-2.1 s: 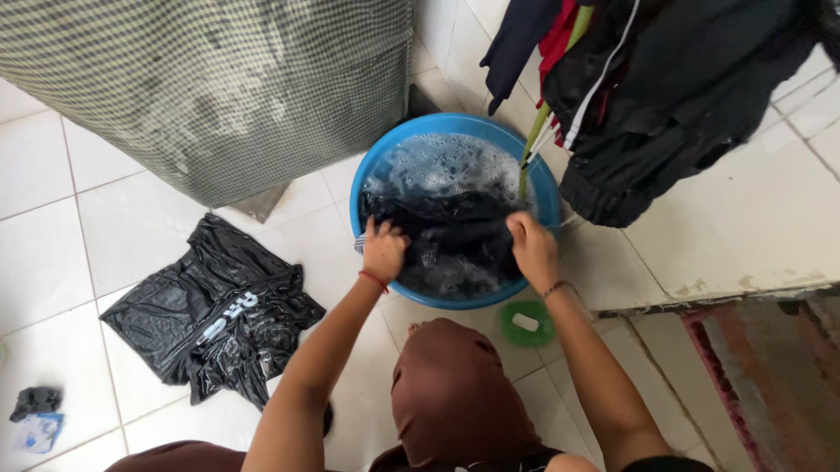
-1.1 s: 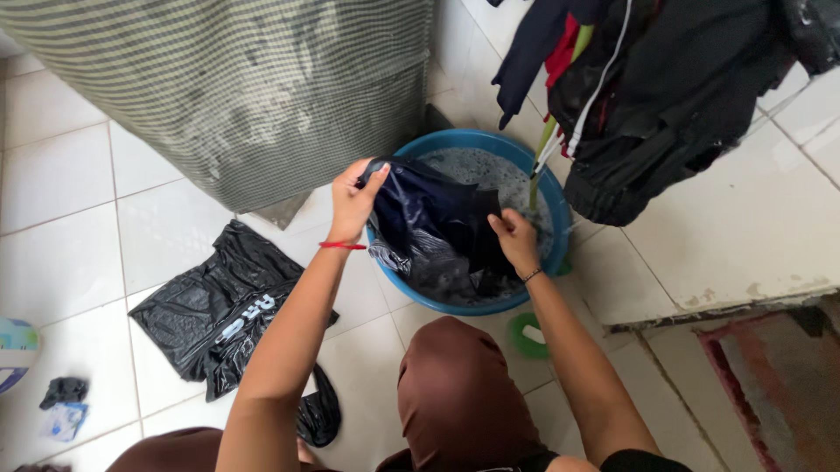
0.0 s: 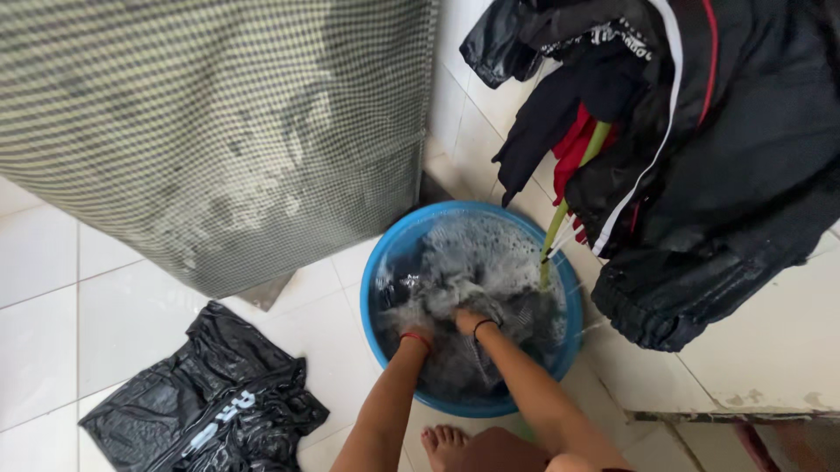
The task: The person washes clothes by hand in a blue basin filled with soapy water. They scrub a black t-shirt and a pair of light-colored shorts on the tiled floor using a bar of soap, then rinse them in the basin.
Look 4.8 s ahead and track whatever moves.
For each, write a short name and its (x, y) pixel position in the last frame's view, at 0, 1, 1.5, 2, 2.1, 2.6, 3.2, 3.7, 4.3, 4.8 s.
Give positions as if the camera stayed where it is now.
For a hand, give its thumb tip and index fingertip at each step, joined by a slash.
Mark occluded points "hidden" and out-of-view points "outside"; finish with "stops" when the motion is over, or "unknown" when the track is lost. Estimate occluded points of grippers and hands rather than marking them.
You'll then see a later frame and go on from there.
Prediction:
dark navy garment: (453, 328) (484, 123) hidden outside outside hidden hidden hidden hidden hidden
blue-white striped and grey garment: (495, 356) (495, 356) (495, 356) (495, 356) (495, 356) (495, 356) (461, 318) (463, 353) (462, 359) (449, 323)
left hand: (433, 329)/(428, 312) (442, 121)/(435, 124) unknown

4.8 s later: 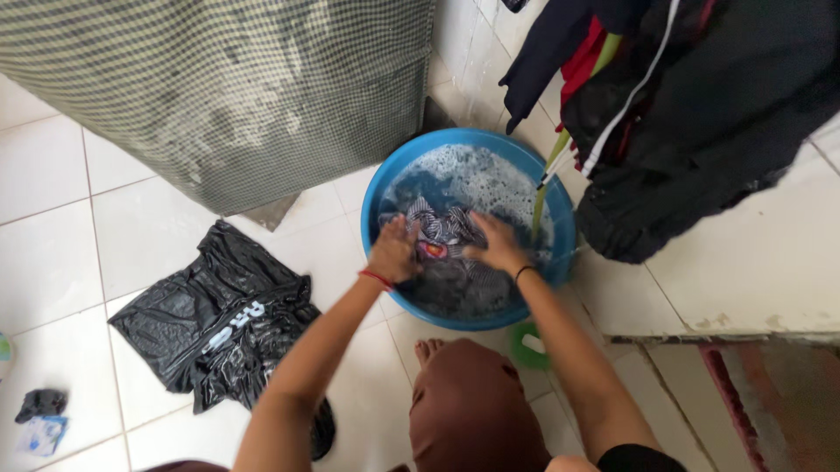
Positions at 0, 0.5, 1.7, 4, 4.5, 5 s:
blue-white striped and grey garment: (444, 243) (452, 243) (457, 187) hidden outside hidden
left hand: (423, 269)/(420, 219) (448, 271)/(437, 229) (471, 239)/(401, 192) outside outside (247, 237)/(241, 216)
right hand: (466, 252)/(472, 213) (462, 263)/(475, 233) (456, 87)/(454, 46) unknown

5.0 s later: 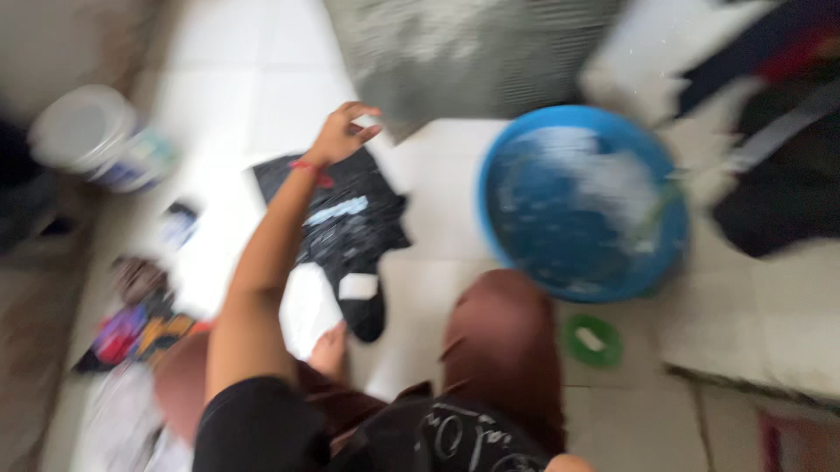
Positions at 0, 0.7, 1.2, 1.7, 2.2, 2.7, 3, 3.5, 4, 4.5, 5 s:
black t-shirt with soccer ball print: (339, 216) (339, 216) (280, 214) (282, 218) (313, 229) (312, 223) (283, 209) (298, 235) (301, 240) (287, 252) (281, 259)
white soap bar: (357, 286) (357, 286) (330, 289) (361, 238) (360, 232) (340, 224) (329, 233) (301, 178) (249, 206) (329, 288) (131, 366)
left hand: (379, 129)/(380, 111) (317, 241)/(315, 234) (322, 289)/(316, 271) (369, 301)/(351, 277) (391, 331)/(385, 331) (393, 324)/(386, 328) (329, 280)/(323, 284) (355, 309)/(352, 312) (357, 312)/(351, 320) (359, 318)/(354, 316) (349, 315)/(346, 312)
right hand: (622, 33)/(614, 25) (375, 165)/(384, 160) (337, 303)/(321, 278) (350, 246)/(346, 235) (367, 238)/(363, 222) (343, 234)/(342, 204) (329, 241)/(327, 228) (291, 190)/(285, 172) (239, 216)/(230, 199) (318, 294)/(309, 286) (121, 384)/(106, 376)

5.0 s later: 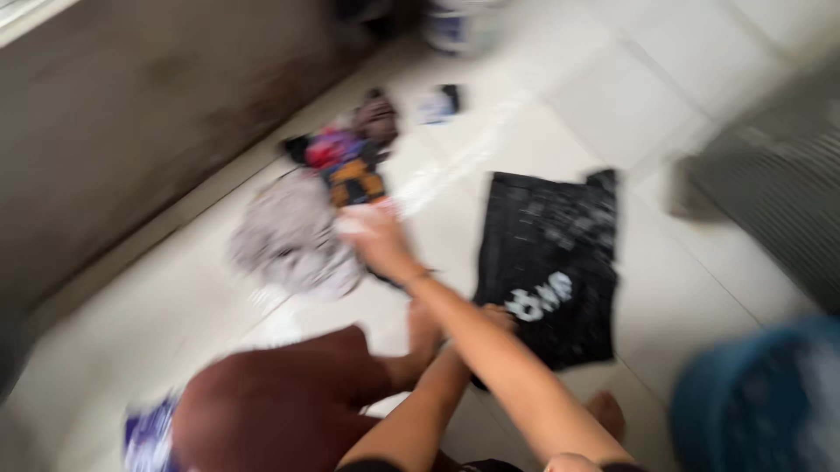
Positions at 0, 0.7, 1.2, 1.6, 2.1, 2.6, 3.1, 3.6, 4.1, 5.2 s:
black t-shirt with soccer ball print: (551, 275) (547, 285) (555, 272) (543, 288) (540, 342) (528, 379) (530, 367) (545, 343) (537, 346) (563, 302)
white soap bar: (354, 220) (332, 232) stops
left hand: (517, 340)/(514, 332) (526, 338)/(513, 339) (526, 343)/(514, 344) (528, 290)/(528, 265) (538, 320)/(549, 278) (539, 358)/(547, 333) (529, 365)/(536, 337) (537, 370)/(546, 312) (528, 346)/(545, 320) (551, 320)/(549, 316)
right hand: (351, 240)/(347, 223) (532, 267)/(544, 242) (498, 290)/(499, 258) (558, 210)/(576, 188) (541, 284)/(547, 294) (548, 336)/(554, 332) (530, 351)/(548, 332) (543, 348)/(567, 316) (534, 344)/(555, 324) (553, 327)/(559, 329)

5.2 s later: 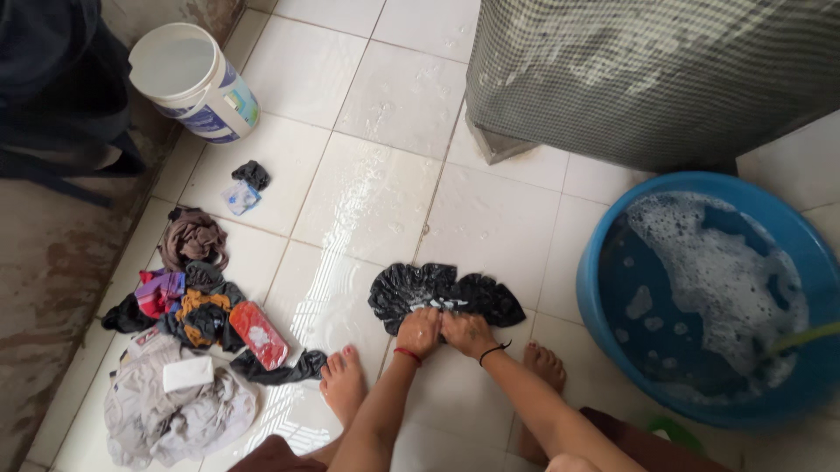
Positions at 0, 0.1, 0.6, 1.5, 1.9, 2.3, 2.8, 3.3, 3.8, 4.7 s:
black t-shirt with soccer ball print: (440, 296) (442, 293) (432, 335) (433, 348) (433, 346) (429, 360) (427, 363) (426, 374) (421, 335) (424, 343)
left hand: (439, 320)/(436, 316) (432, 315)/(430, 308) (434, 282)/(427, 269) (446, 371)/(428, 343) (434, 339)/(429, 330) (435, 350)/(418, 332) (415, 382)/(412, 341) (421, 366)/(413, 343) (413, 346)/(383, 322) (375, 288)/(375, 279)
right hand: (443, 324)/(450, 322) (449, 318)/(456, 318) (445, 285)/(445, 279) (434, 386)/(436, 342) (435, 368)/(438, 334) (437, 385)/(433, 340) (455, 345)/(452, 335) (457, 376)/(452, 351) (448, 351)/(458, 339) (469, 295)/(471, 300)

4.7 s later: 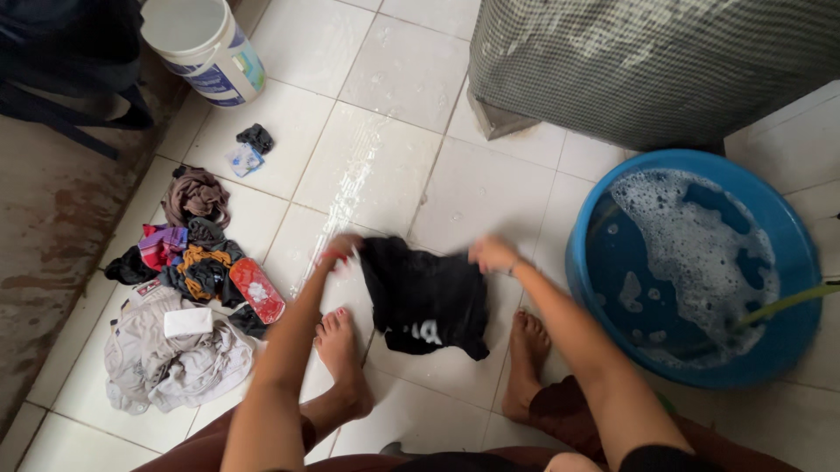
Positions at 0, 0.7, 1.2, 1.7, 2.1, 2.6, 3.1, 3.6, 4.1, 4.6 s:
black t-shirt with soccer ball print: (423, 299) (403, 201) (404, 209) (412, 212) (391, 212) (389, 213) (412, 222) (412, 222) (412, 222) (404, 218)
red scrub brush: (257, 290) (257, 290) (257, 290) (257, 290) (257, 290) (257, 290) (258, 296) (438, 278) (508, 277) (509, 271)
left hand: (378, 246)/(377, 239) (424, 324)/(415, 280) (432, 350)/(427, 331) (446, 286)/(448, 283) (422, 285)/(420, 294) (412, 284)/(414, 273) (293, 307)/(246, 306) (438, 311)/(419, 282) (448, 353)/(435, 352) (445, 350)/(434, 341)
right hand: (468, 255)/(470, 261) (455, 278)/(449, 263) (631, 235)/(632, 229) (482, 251)/(472, 249) (623, 221)/(611, 228) (409, 270)/(405, 272) (459, 321)/(449, 320) (455, 278)/(467, 265) (493, 276)/(523, 251) (446, 319)/(458, 312)

